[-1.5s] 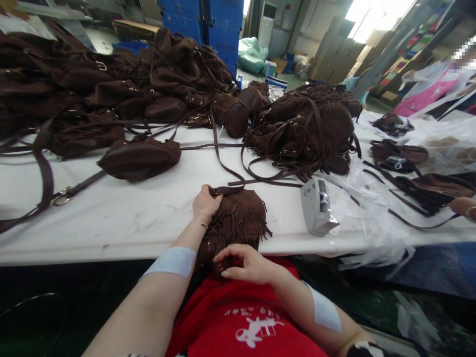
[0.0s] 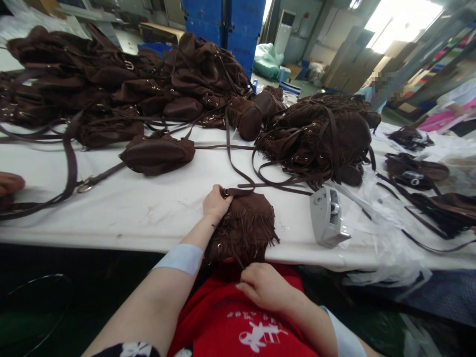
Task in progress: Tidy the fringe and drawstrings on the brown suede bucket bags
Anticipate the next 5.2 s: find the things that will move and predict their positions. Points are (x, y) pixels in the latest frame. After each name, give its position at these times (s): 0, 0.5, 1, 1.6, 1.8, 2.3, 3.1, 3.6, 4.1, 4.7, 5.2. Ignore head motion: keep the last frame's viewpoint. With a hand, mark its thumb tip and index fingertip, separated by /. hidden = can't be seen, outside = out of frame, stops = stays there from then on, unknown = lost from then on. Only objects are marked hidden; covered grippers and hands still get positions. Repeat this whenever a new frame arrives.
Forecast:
brown suede fringed bucket bag: (242, 227) (242, 224) (241, 226) (247, 224) (246, 216) (242, 210) (244, 201) (242, 201) (246, 201) (250, 204) (256, 225)
left hand: (232, 193)/(223, 190) (231, 194)/(223, 191) (227, 193)/(221, 189) (226, 243)/(229, 233) (228, 225)/(231, 218) (220, 224)/(223, 227) (225, 209)/(232, 197) (233, 212)/(232, 209) (232, 210)/(234, 207) (245, 226)/(254, 214) (239, 246)/(257, 237)
right hand: (239, 290)/(245, 292) (236, 244)/(236, 233) (255, 271)/(252, 256) (250, 281)/(239, 272) (247, 220)/(244, 203) (239, 209)/(236, 198) (281, 202)/(277, 201) (244, 212)/(248, 200) (282, 235)/(283, 237) (261, 240)/(257, 239) (304, 222)/(298, 214)

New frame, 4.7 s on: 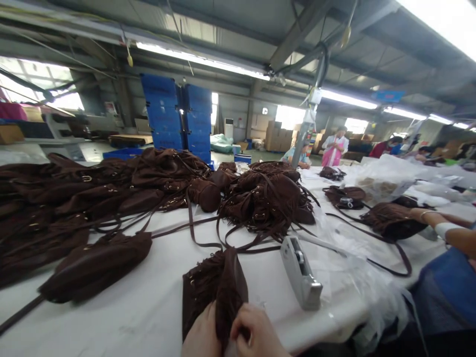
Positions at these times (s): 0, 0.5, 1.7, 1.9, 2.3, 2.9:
brown suede fringed bucket bag: (218, 291) (233, 320) (216, 319) (226, 306) (225, 306) (224, 295)
left hand: (216, 328)/(226, 304) outside/(236, 339) outside/(236, 356) outside outside/(208, 341) outside
right hand: (236, 344)/(231, 345) (266, 294)/(263, 285) (222, 305)/(223, 274) (234, 293)/(231, 272) (221, 298)/(229, 270) (218, 287)/(230, 262)

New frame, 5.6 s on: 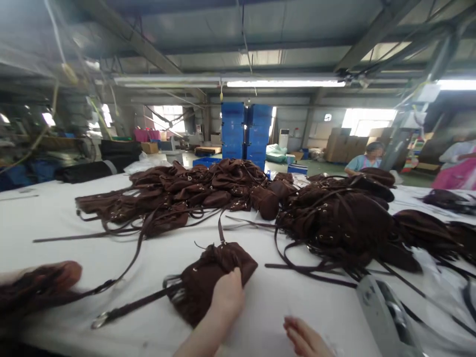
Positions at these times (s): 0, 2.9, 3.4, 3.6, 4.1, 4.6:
brown suede fringed bucket bag: (211, 281) (249, 297) outside outside (263, 336) (231, 318)
right hand: (284, 326)/(279, 319) (265, 293)/(266, 295) (266, 300)/(274, 305) (268, 299)/(275, 305) (270, 293)/(270, 292) (243, 291)/(249, 279)

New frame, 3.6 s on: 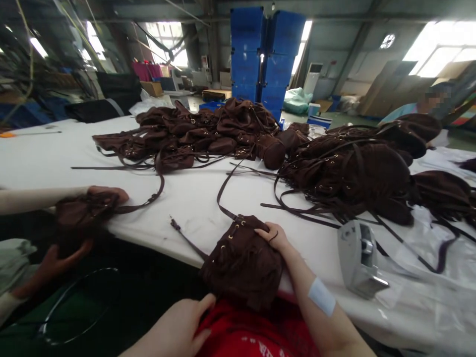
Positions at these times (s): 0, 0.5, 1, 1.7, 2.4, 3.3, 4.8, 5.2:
brown suede fringed bucket bag: (245, 262) (248, 250) (224, 237) (229, 222) (228, 266) (239, 249) (235, 259) (237, 261)
left hand: (206, 337)/(210, 332) (233, 246)/(241, 232) (245, 236)/(248, 229) (103, 192)/(120, 193) (200, 292)/(211, 286) (221, 259)/(228, 250) (194, 321)/(202, 305) (207, 300)/(206, 309)
right hand: (257, 228)/(263, 234) (260, 225)/(260, 225) (237, 221)/(244, 214) (228, 224)/(235, 218) (221, 225)/(233, 218) (236, 213)/(245, 209) (230, 222)/(240, 215) (225, 225)/(235, 219)

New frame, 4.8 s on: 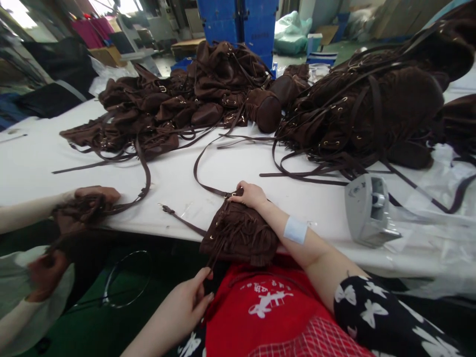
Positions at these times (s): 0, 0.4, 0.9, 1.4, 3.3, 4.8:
brown suede fringed bucket bag: (240, 233) (241, 237) (233, 226) (235, 227) (229, 219) (226, 222)
left hand: (210, 293)/(215, 278) (214, 282)/(215, 287) (210, 287)/(219, 288) (230, 229)/(236, 231) (246, 229)/(254, 218) (255, 221)/(257, 206)
right hand: (229, 199)/(239, 190) (224, 203)/(234, 194) (229, 191)/(239, 185) stops

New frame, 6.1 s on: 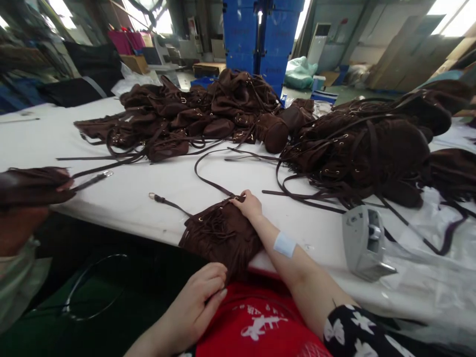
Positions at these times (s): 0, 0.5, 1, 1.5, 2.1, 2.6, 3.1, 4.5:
brown suede fringed bucket bag: (222, 237) (222, 232) (221, 230) (221, 233) (222, 230) (218, 227) (221, 229) (218, 227)
left hand: (224, 288)/(226, 299) (221, 261)/(228, 254) (249, 238)/(241, 244) (218, 297)/(207, 307) (210, 277)/(212, 277) (249, 248)/(239, 261) (202, 275)/(191, 284) (210, 260)/(206, 260)

